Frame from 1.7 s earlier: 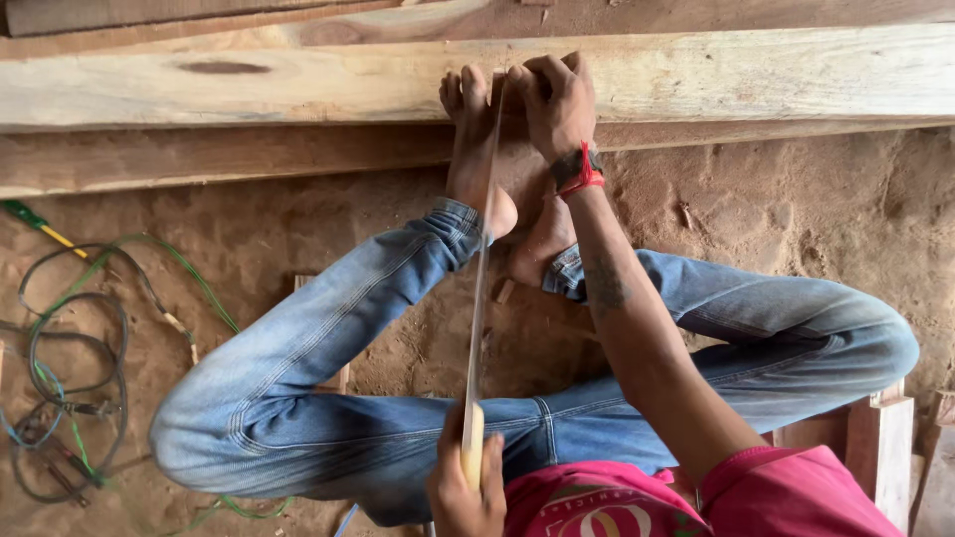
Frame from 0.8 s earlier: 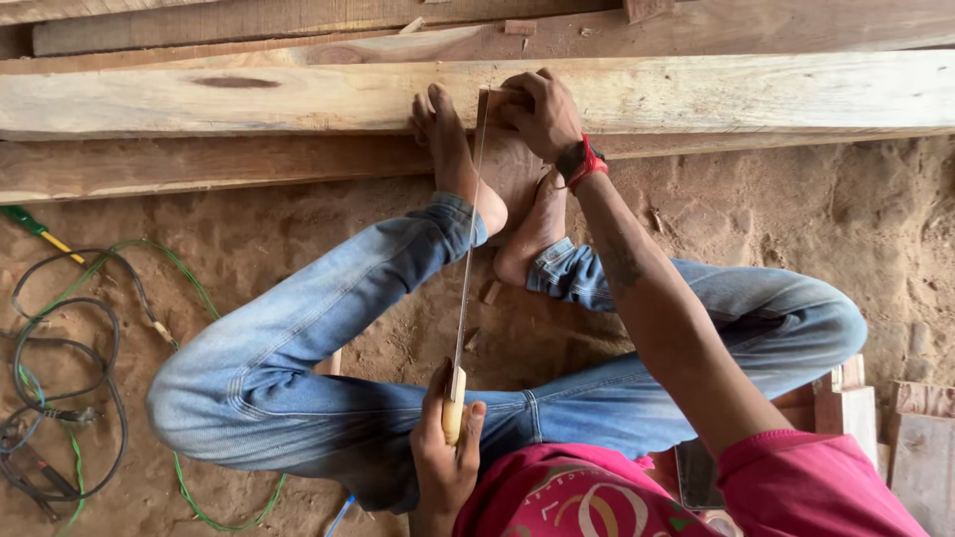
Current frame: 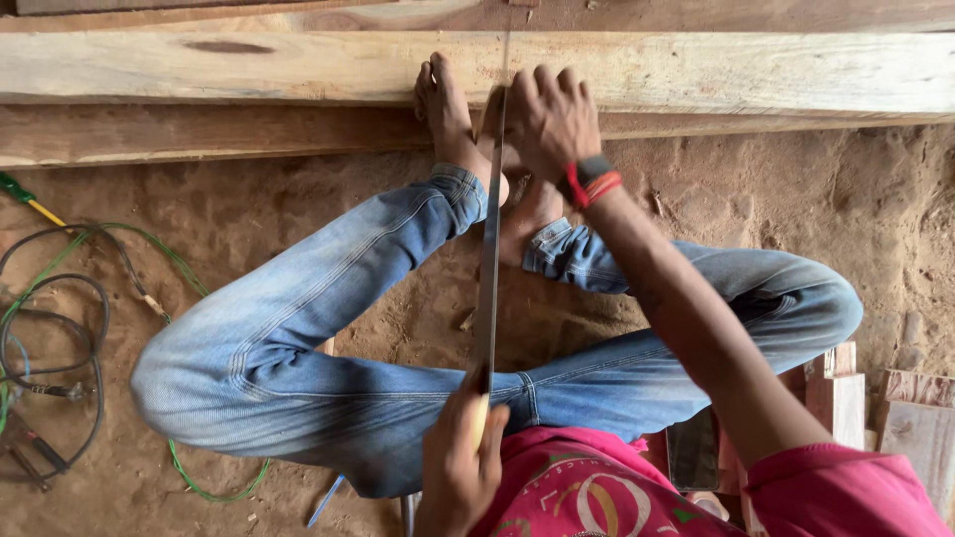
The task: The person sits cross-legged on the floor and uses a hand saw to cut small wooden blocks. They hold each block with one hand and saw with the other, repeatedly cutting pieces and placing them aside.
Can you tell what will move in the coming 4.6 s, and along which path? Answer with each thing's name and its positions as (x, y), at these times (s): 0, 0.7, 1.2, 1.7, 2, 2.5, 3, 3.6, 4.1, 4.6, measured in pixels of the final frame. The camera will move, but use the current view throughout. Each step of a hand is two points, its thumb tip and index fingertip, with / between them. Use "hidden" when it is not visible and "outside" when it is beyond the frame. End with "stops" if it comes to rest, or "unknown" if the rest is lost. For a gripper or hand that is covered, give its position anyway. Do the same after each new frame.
hand saw with pale yellow handle: (491, 254) (482, 263) (482, 273) (490, 184) (483, 257) (365, 237) (622, 249) (457, 185) (456, 176) (468, 168)
short wide brown wooden block: (510, 122) (505, 124) (504, 124) (502, 118) (505, 110) (527, 116) (536, 120) (483, 128) (477, 128) (471, 128)
left hand: (495, 410)/(480, 386) (481, 410)/(471, 391) (484, 418)/(471, 394) (497, 288)/(487, 269) (478, 402)/(461, 379) (388, 469)/(419, 421) (603, 489)/(579, 346) (490, 326)/(447, 276) (475, 311)/(445, 264) (477, 299)/(446, 253)
right hand: (511, 136)/(527, 75) (510, 124)/(524, 73) (522, 119)/(527, 78) (521, 125)/(526, 61) (506, 116)/(527, 56) (581, 85)/(576, 71) (572, 103)/(562, 99) (495, 99)/(520, 107) (527, 95)/(518, 89) (500, 102)/(506, 95)

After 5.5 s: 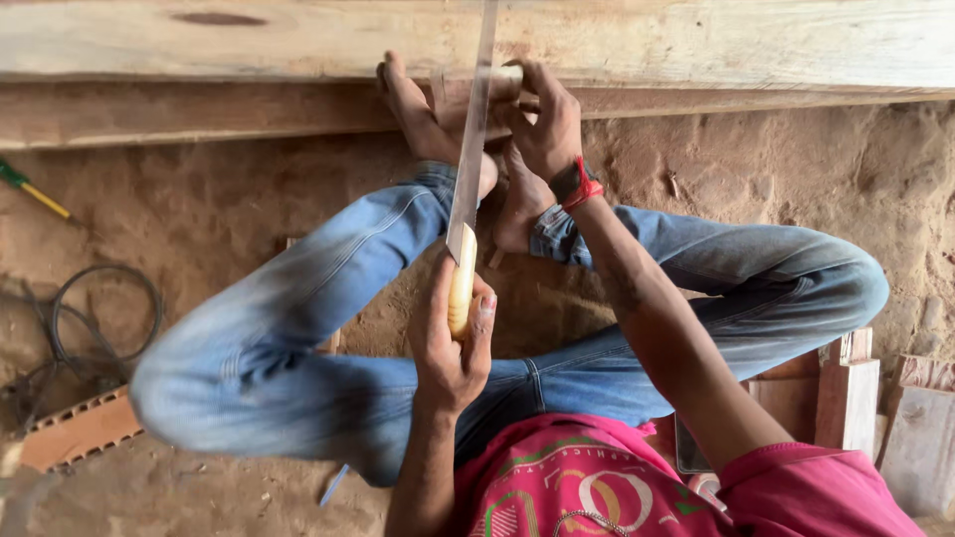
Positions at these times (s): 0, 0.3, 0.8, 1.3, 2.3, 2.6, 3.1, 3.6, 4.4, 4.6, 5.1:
hand saw with pale yellow handle: (472, 164) (459, 153) (487, 159) (483, 144) (476, 143) (478, 103) (473, 116) (471, 105) (482, 176) (479, 131) (490, 186)
short wide brown wooden block: (475, 104) (472, 101) (461, 100) (454, 101) (449, 107) (449, 102) (447, 105) (446, 100) (456, 99) (453, 95) (453, 109)
left hand: (486, 300)/(455, 255) (480, 301)/(447, 254) (501, 290)/(466, 244) (504, 261)/(464, 223) (509, 241)/(466, 201) (510, 198)/(471, 163) (509, 212)/(475, 186) (505, 200)/(474, 176) (514, 308)/(471, 271) (510, 242)/(466, 204) (522, 305)/(487, 277)
right hand: (504, 104)/(515, 59) (492, 102)/(511, 61) (527, 62)/(518, 71) (506, 68)/(506, 76) (506, 73)/(515, 88) (509, 70)/(515, 85) (508, 74)/(515, 87) (507, 71)/(515, 88) (543, 48)/(522, 59) (538, 38)/(516, 48) (548, 38)/(518, 58)

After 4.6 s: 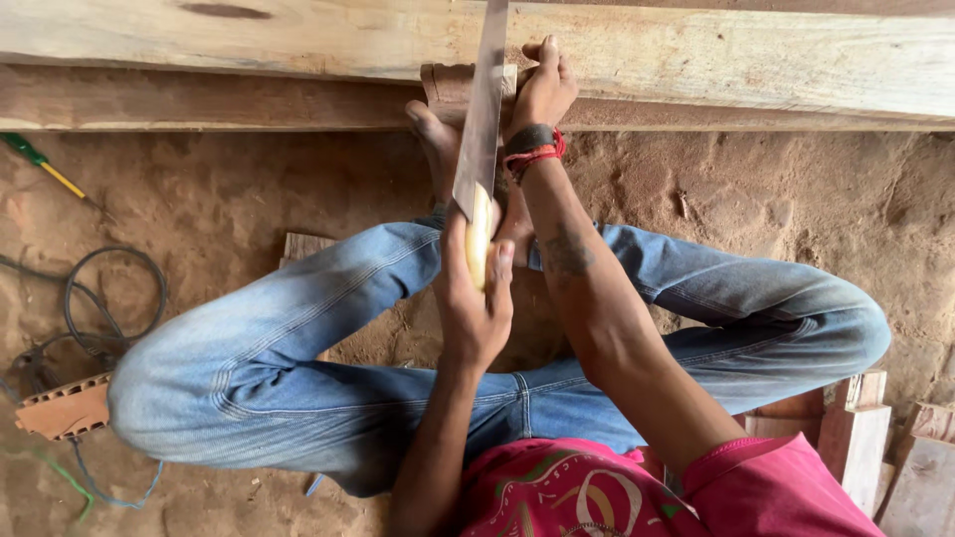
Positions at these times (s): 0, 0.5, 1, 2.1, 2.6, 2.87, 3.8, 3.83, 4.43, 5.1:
hand saw with pale yellow handle: (480, 137) (489, 195) (486, 164) (475, 254) (485, 201) (481, 177) (486, 174) (483, 219) (480, 241) (471, 267)
left hand: (507, 253)/(464, 211) (513, 319)/(480, 287) (507, 275)/(480, 237) (493, 394)/(467, 364) (504, 320)/(481, 284) (495, 304)/(472, 272) (504, 303)/(482, 265) (500, 347)/(478, 313) (496, 368)/(472, 333) (484, 395)/(458, 364)
right hand: (557, 37)/(533, 46) (567, 37)/(536, 57) (550, 31)/(531, 49) (560, 33)/(544, 30) (564, 36)/(545, 34) (558, 26)/(541, 28) (561, 33)/(540, 57) (560, 33)/(540, 57) (567, 32)/(542, 47) (561, 36)/(545, 43)

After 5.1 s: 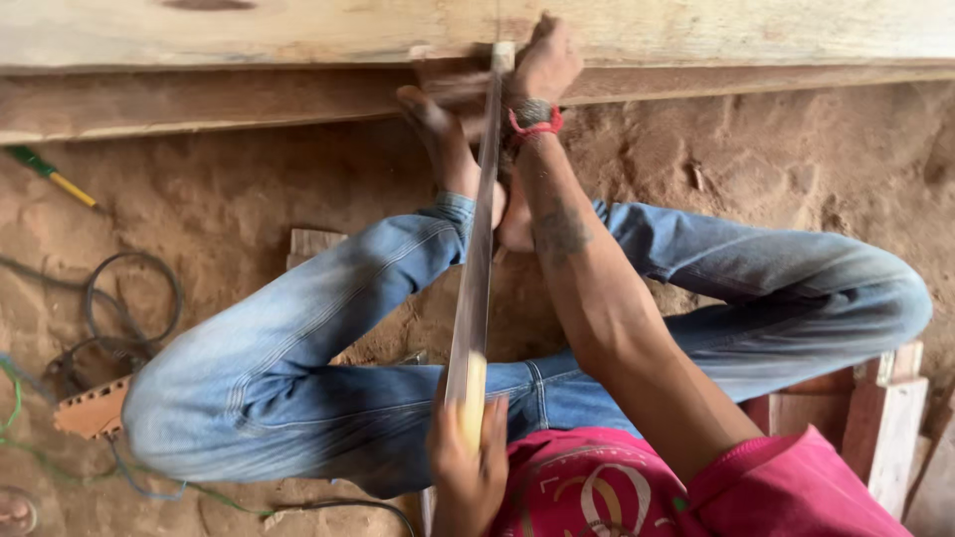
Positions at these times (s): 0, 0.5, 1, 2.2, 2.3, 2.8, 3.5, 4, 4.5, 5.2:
hand saw with pale yellow handle: (477, 254) (494, 138) (495, 53) (494, 62) (495, 92) (474, 245) (480, 243) (491, 184) (476, 267) (485, 245)
left hand: (497, 382)/(469, 353) (511, 217)/(488, 181) (520, 100)/(492, 56) (514, 131)/(490, 91) (520, 154)/(498, 111) (479, 380)/(446, 345) (497, 431)/(465, 381) (509, 307)/(488, 274) (497, 407)/(473, 382) (493, 393)/(475, 381)
right hand: (560, 2)/(543, 10) (565, 4)/(543, 13) outside/(536, 5) outside/(532, 10) (554, 0)/(535, 12) (559, 9)/(538, 23) (558, 16)/(537, 44) (567, 5)/(539, 27) (570, 4)/(542, 32) (569, 7)/(541, 24)

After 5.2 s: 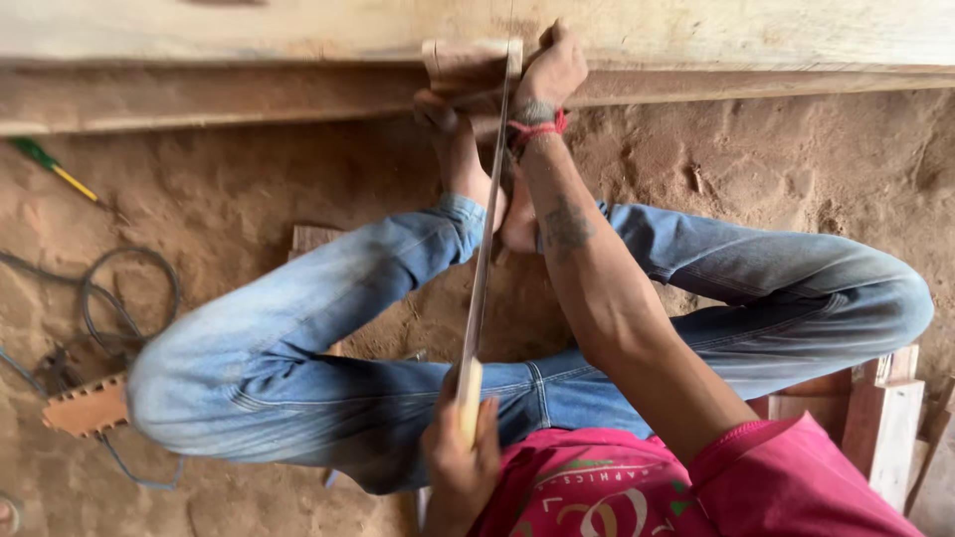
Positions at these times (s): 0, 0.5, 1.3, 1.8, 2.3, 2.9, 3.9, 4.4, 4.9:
hand saw with pale yellow handle: (486, 246) (495, 232) (459, 349) (330, 261) (276, 253) (469, 123) (510, 39) (479, 193) (494, 30)
short wide brown wooden block: (472, 72) (470, 72) (474, 61) (458, 60) outside outside stops
narrow wooden piece with angled end: hidden hidden hidden hidden hidden outside (618, 17) stops
left hand: (492, 394)/(474, 381) (502, 352)/(486, 324) (502, 139)/(473, 114) (396, 455)/(360, 438) (386, 439)/(329, 418) (476, 304)/(453, 277) (526, 139)/(501, 101) (487, 341)/(463, 315) (510, 124)/(486, 78)
right hand: (572, 17)/(545, 32) (572, 7)/(548, 22) outside/(551, 2) (481, 86)/(503, 44) unknown

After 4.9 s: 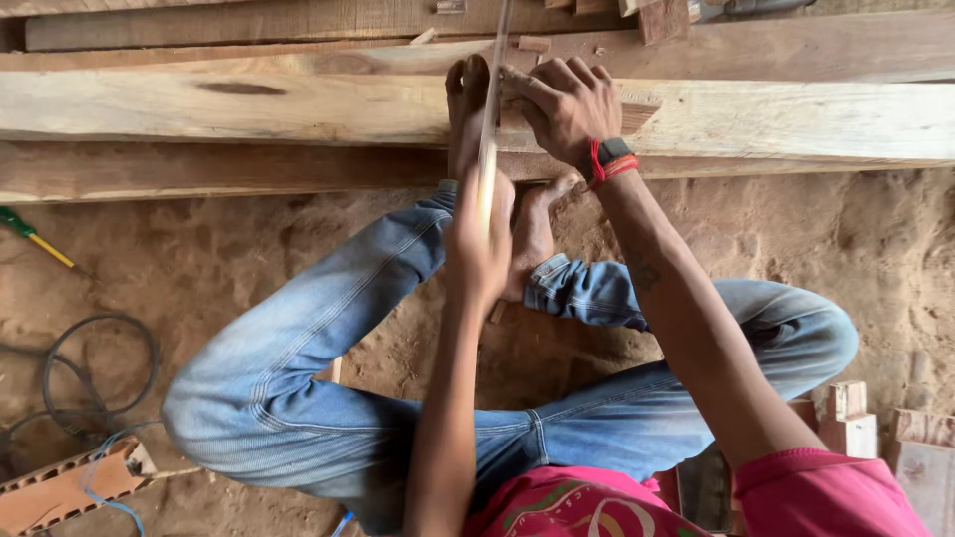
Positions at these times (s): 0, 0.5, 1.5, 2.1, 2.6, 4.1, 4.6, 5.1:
hand saw with pale yellow handle: (492, 119) (495, 73) (460, 295) (393, 222) (440, 213) (468, 226) (458, 237) (489, 103)
narrow wooden piece with angled end: (585, 112) (581, 114) (577, 112) (539, 74) (583, 93) (571, 105) stops
left hand: (505, 196)/(484, 158) (509, 138)/(484, 98) (471, 425)/(444, 396) (439, 400)/(405, 390) (459, 380)/(437, 376) (483, 353)/(462, 332) (458, 399)/(436, 377) (499, 178)/(484, 143)
right hand: (516, 99)/(507, 73) (514, 99)/(502, 72) (513, 96)/(506, 70) (541, 128)/(527, 37) (530, 94)/(541, 64) (509, 102)/(498, 74) stops

